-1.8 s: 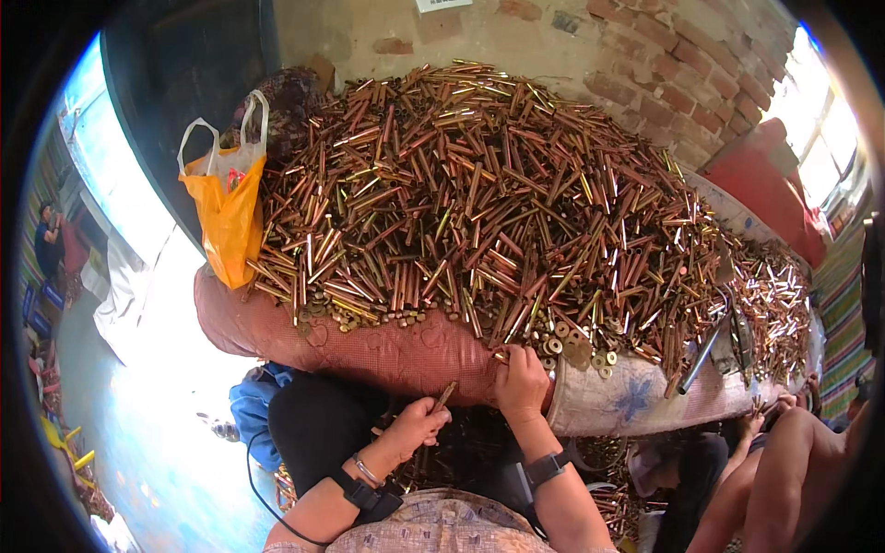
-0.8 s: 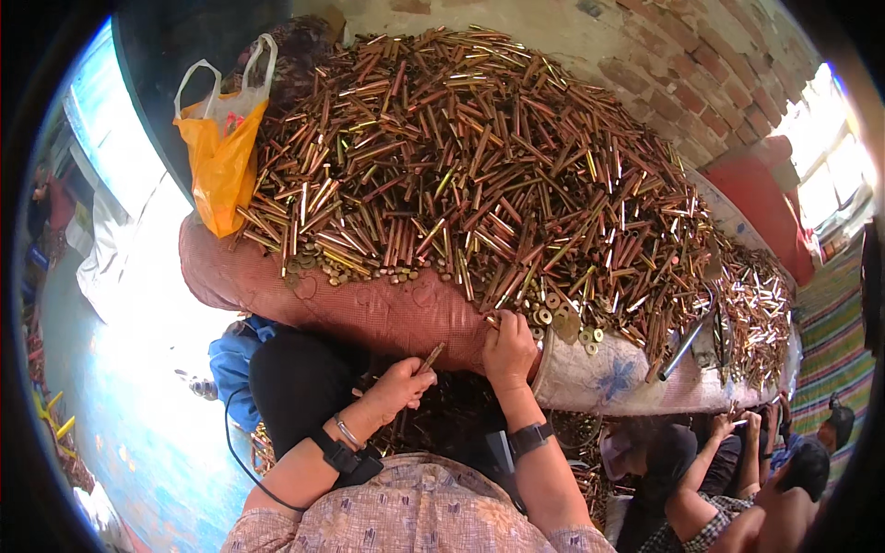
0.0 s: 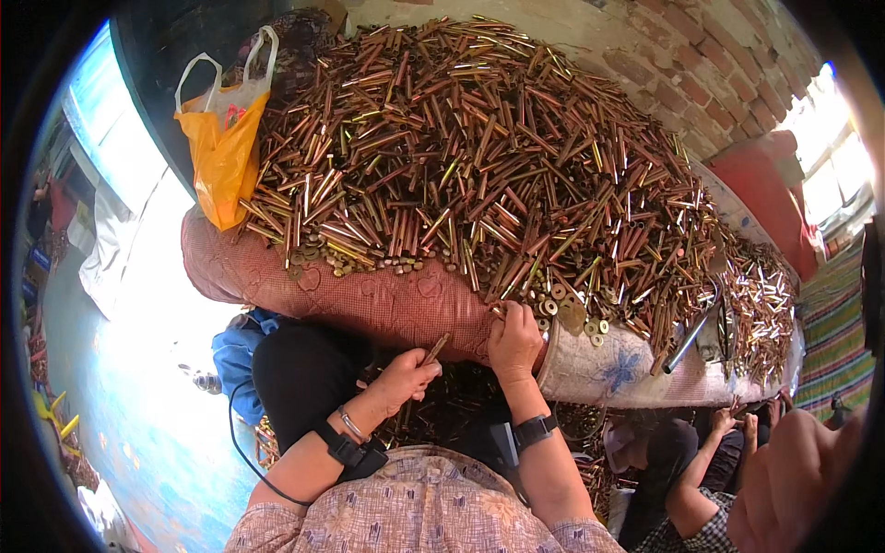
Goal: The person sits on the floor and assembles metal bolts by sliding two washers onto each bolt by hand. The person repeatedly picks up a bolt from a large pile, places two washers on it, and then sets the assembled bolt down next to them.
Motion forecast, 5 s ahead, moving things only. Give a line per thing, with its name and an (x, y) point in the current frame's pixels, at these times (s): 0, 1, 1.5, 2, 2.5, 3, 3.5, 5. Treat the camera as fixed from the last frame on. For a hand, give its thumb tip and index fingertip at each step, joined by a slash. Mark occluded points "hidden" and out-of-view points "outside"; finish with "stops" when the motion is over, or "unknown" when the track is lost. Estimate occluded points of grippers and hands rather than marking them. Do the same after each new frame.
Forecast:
brass-coloured sleeved bolt: (434, 350) (434, 351) (433, 350) (434, 352) (435, 352) (434, 351) (435, 350) (351, 250)
left hand: (440, 366)/(433, 372) (439, 369)/(435, 374) (439, 368)/(433, 373) (439, 369)/(435, 374) (441, 369)/(436, 374) (440, 370)/(435, 374) (439, 368)/(436, 373) (363, 264)/(367, 267)
right hand: (503, 320)/(508, 305) (503, 319)/(507, 307) (499, 320)/(503, 308) (503, 321)/(506, 307) (501, 321)/(506, 306) (503, 321)/(508, 305) (503, 320)/(509, 304) (418, 260)/(422, 254)

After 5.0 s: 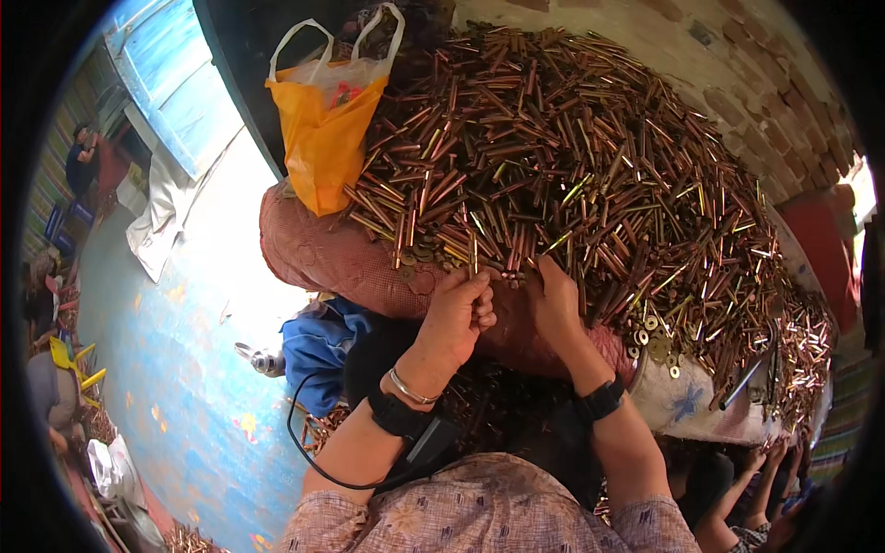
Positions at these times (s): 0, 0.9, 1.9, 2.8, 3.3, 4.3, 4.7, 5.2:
brass-coloured sleeved bolt: (473, 259) (467, 262) (478, 270) (484, 269) (481, 271) (509, 292) (506, 295) (502, 299)
copper-coloured metal sleeve: hidden hidden hidden hidden hidden (542, 300) (558, 298) (577, 300)
left hand: (485, 276)/(488, 279) (481, 281)/(489, 280) (491, 288)/(499, 285) (497, 288)/(502, 287) (492, 292)/(497, 291) (510, 311)/(505, 311) (518, 282)/(519, 265) (517, 267)/(523, 260)
right hand: (530, 276)/(535, 270) (485, 217)/(482, 201) (503, 190)/(481, 157) (513, 235)/(517, 224) (561, 266)/(567, 258) (545, 313)/(551, 299) (557, 308)/(563, 300) (569, 303)/(571, 301)

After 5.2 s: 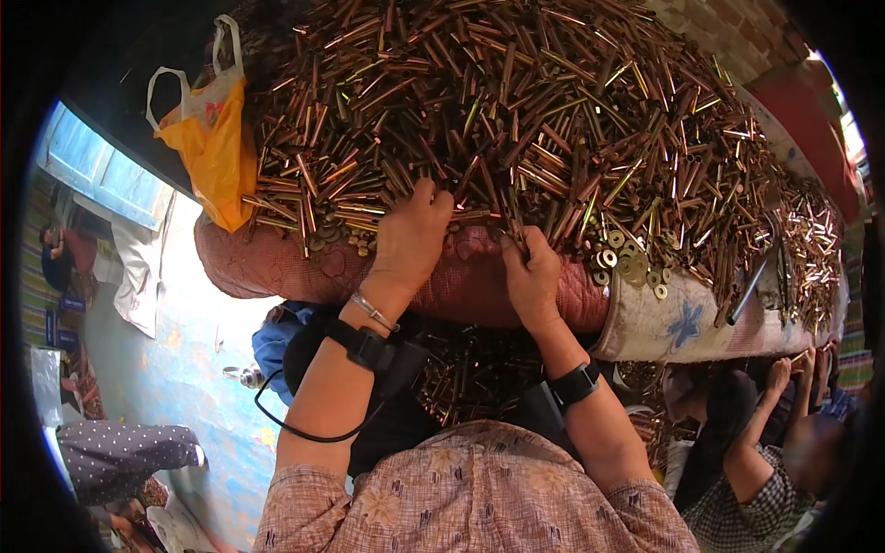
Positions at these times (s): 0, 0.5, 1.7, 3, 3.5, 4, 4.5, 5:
brass-coloured sleeved bolt: (423, 256) (416, 263) (420, 302) (426, 292) (431, 292) (421, 289) (421, 288) (426, 284)
copper-coloured metal sleeve: (517, 234) (531, 231) (521, 262) hidden hidden hidden hidden hidden
long copper-coloured bolt: (472, 216) (473, 266) (476, 293) (468, 292) (470, 293) (520, 236) (496, 246) (522, 209)
flat metal washer: hidden (503, 235) (471, 300) hidden hidden hidden hidden hidden
left hand: (434, 216)/(437, 206) (441, 283)/(448, 286) (449, 321)/(453, 320) (449, 306)/(458, 311) (451, 307)/(463, 311) (442, 297)/(459, 300) (445, 301)/(457, 303) (449, 301)/(460, 306)
right hand: (508, 239)/(509, 236) (513, 240)/(511, 241) (541, 238)/(534, 229) (471, 274)/(471, 279) (475, 275)/(471, 280) (524, 216)/(523, 217) (489, 231)/(494, 224) (513, 182)/(512, 179)

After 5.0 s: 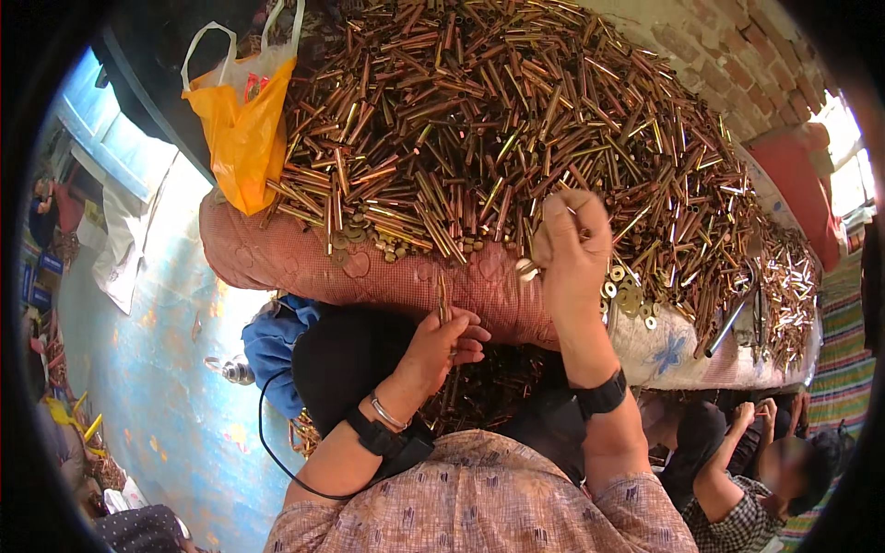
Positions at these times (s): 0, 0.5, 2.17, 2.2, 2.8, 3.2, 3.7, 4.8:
long copper-coloured bolt: (556, 238) (550, 237) hidden hidden hidden (516, 241) (510, 248) (480, 314)
right hand: (551, 213)/(550, 210) (532, 216)/(533, 222) (506, 232)/(506, 239) (503, 234)/(504, 241) (520, 204)/(524, 204) (500, 224)/(500, 229) (493, 232)/(494, 235) (492, 269)/(488, 262)

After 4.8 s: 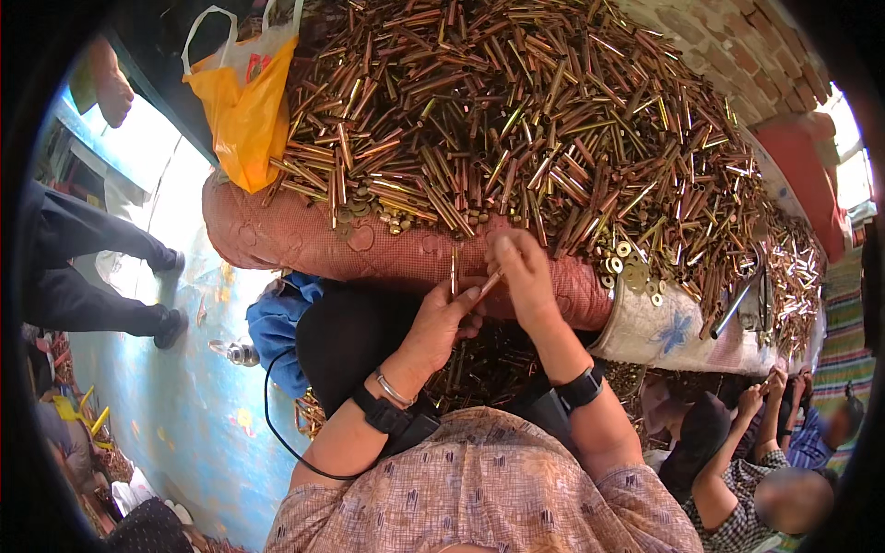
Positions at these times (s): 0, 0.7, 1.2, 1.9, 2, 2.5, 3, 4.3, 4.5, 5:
brass-coloured sleeved bolt: (454, 272) (437, 273) (445, 275) (464, 292) (467, 296) (466, 322) (462, 332) (469, 339) stops
long copper-coloured bolt: (485, 288) (471, 261) (479, 272) (504, 298) (508, 303) (505, 335) (498, 345) stops
small brass nut: hidden hidden (499, 253) (530, 283) (533, 290) (529, 320) hidden hidden hidden hidden
left hand: (479, 289)/(482, 286) (461, 284)/(464, 288) (468, 289)/(469, 294) (485, 315)/(485, 319) (486, 320)/(486, 325) (482, 346)/(482, 352) (478, 356)/(477, 360) stops
right hand: (497, 241)/(493, 236) (493, 226)/(487, 211) (508, 247)/(499, 241) (540, 281)/(533, 274) (541, 289)/(534, 284) (536, 322)/(528, 312) (525, 327)/(520, 328) (520, 337)/(518, 338) (524, 328)/(520, 336) (523, 325)/(529, 331)

